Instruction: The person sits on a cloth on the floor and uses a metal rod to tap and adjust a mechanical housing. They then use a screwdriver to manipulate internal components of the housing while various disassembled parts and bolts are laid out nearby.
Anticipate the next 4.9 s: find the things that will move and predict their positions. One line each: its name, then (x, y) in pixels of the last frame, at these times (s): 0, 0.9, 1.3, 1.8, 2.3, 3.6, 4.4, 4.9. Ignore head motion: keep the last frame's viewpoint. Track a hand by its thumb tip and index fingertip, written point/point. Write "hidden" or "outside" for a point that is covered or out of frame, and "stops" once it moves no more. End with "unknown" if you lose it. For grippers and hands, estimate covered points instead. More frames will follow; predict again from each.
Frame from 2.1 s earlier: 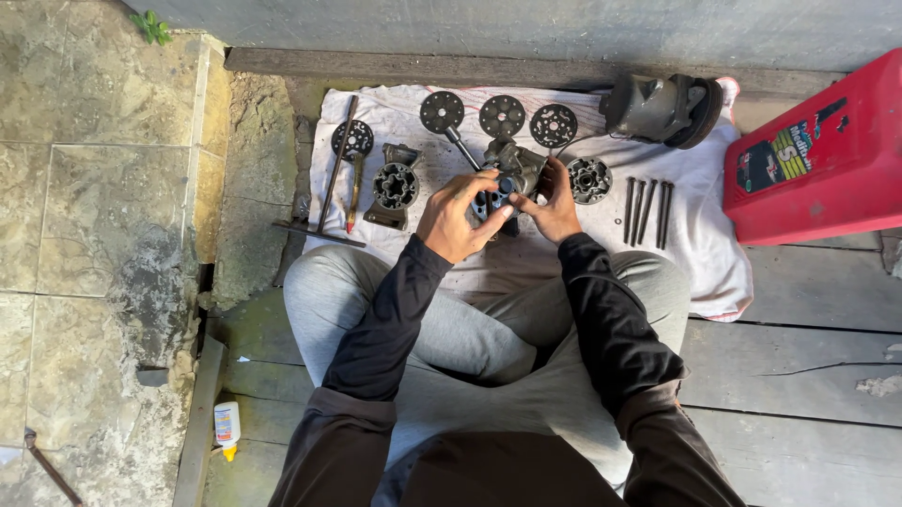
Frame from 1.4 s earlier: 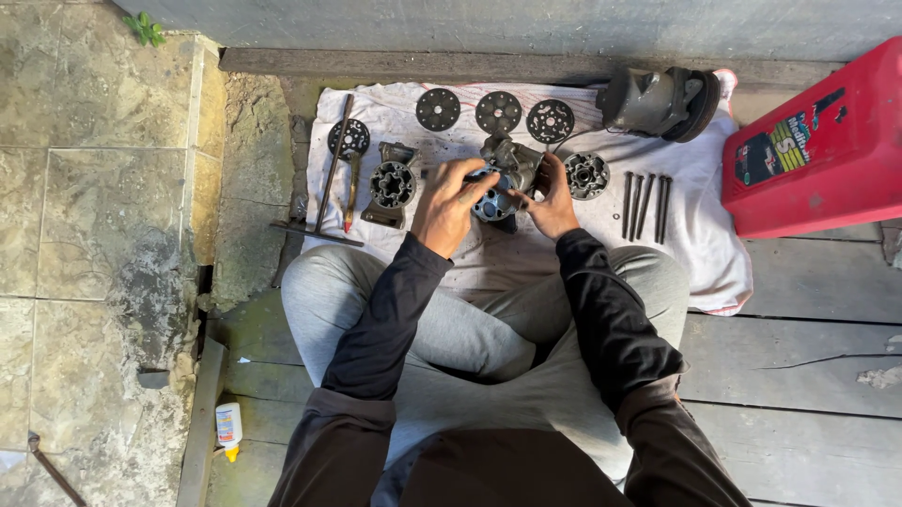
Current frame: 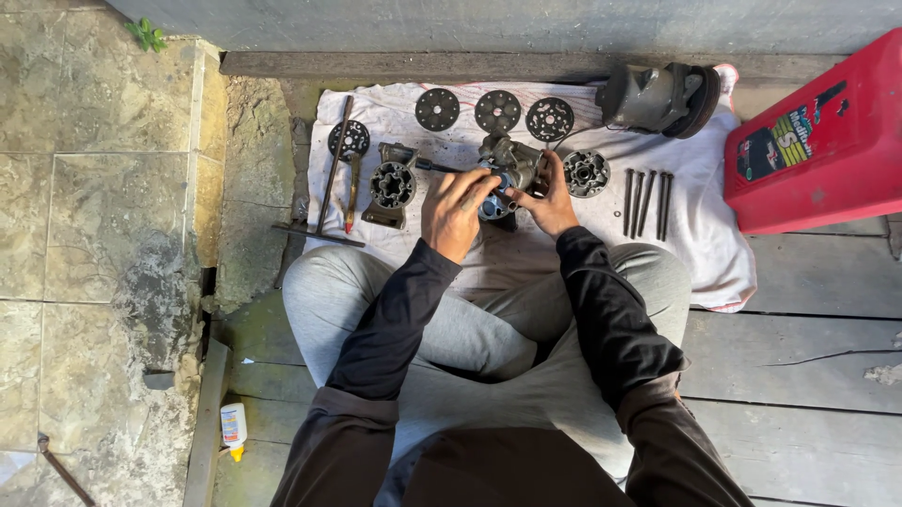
left hand: (480, 190)/(502, 177) (465, 188)/(486, 173) (471, 180)/(497, 160) (497, 191)/(488, 166) (474, 183)/(488, 156) (474, 186)/(493, 168) stops

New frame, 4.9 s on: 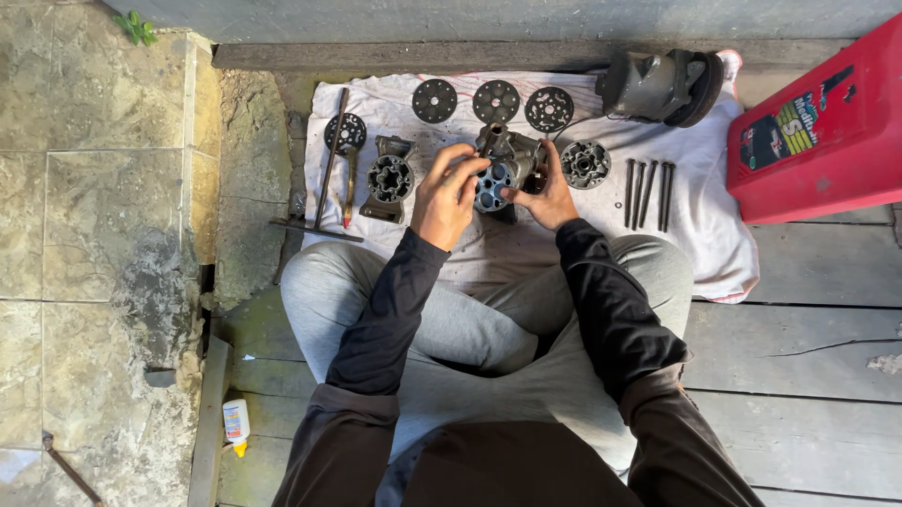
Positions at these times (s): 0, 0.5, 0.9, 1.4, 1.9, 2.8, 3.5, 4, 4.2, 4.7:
left hand: (475, 178)/(487, 164) (477, 177)/(500, 172) (485, 186)/(484, 168) (466, 177)/(488, 161) (492, 176)/(469, 210) (456, 168)/(460, 158) (476, 180)/(493, 155) (507, 186)/(494, 169) (483, 187)/(475, 155) (476, 178)/(491, 163)

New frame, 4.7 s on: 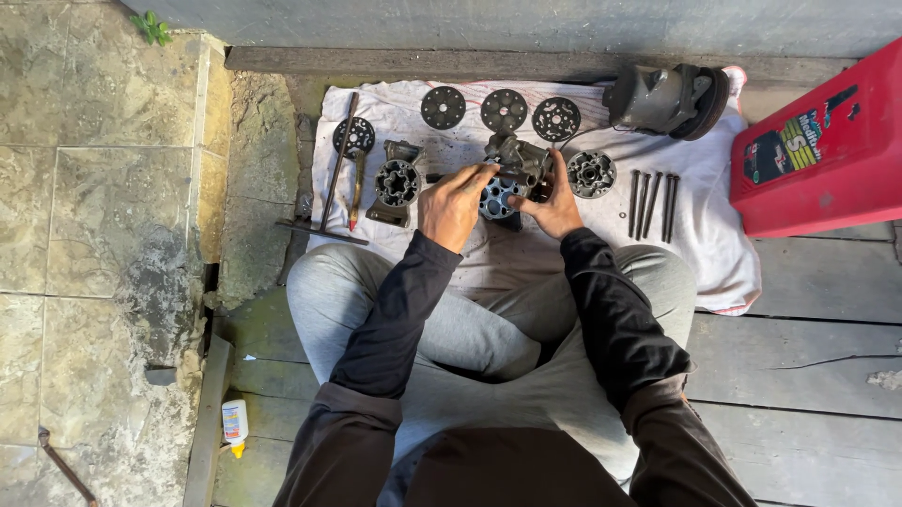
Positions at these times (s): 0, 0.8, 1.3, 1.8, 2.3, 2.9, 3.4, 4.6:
left hand: (483, 183)/(497, 169) (488, 187)/(510, 168) (492, 182)/(497, 194) (477, 190)/(468, 157) (480, 188)/(493, 161) (480, 177)/(454, 162) (488, 188)/(501, 181) (479, 192)/(496, 165)

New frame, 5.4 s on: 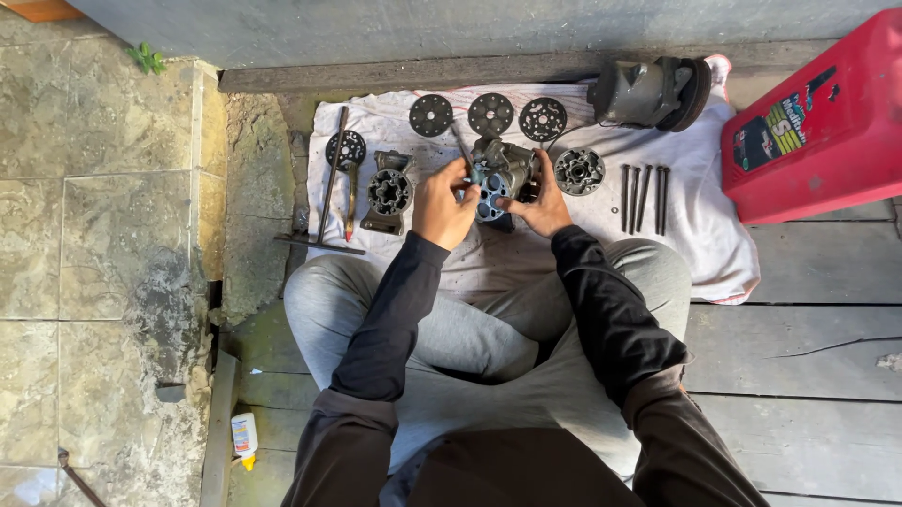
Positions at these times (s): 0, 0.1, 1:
left hand: (474, 187)/(466, 165) (465, 189)/(471, 162) (480, 187)/(466, 191)

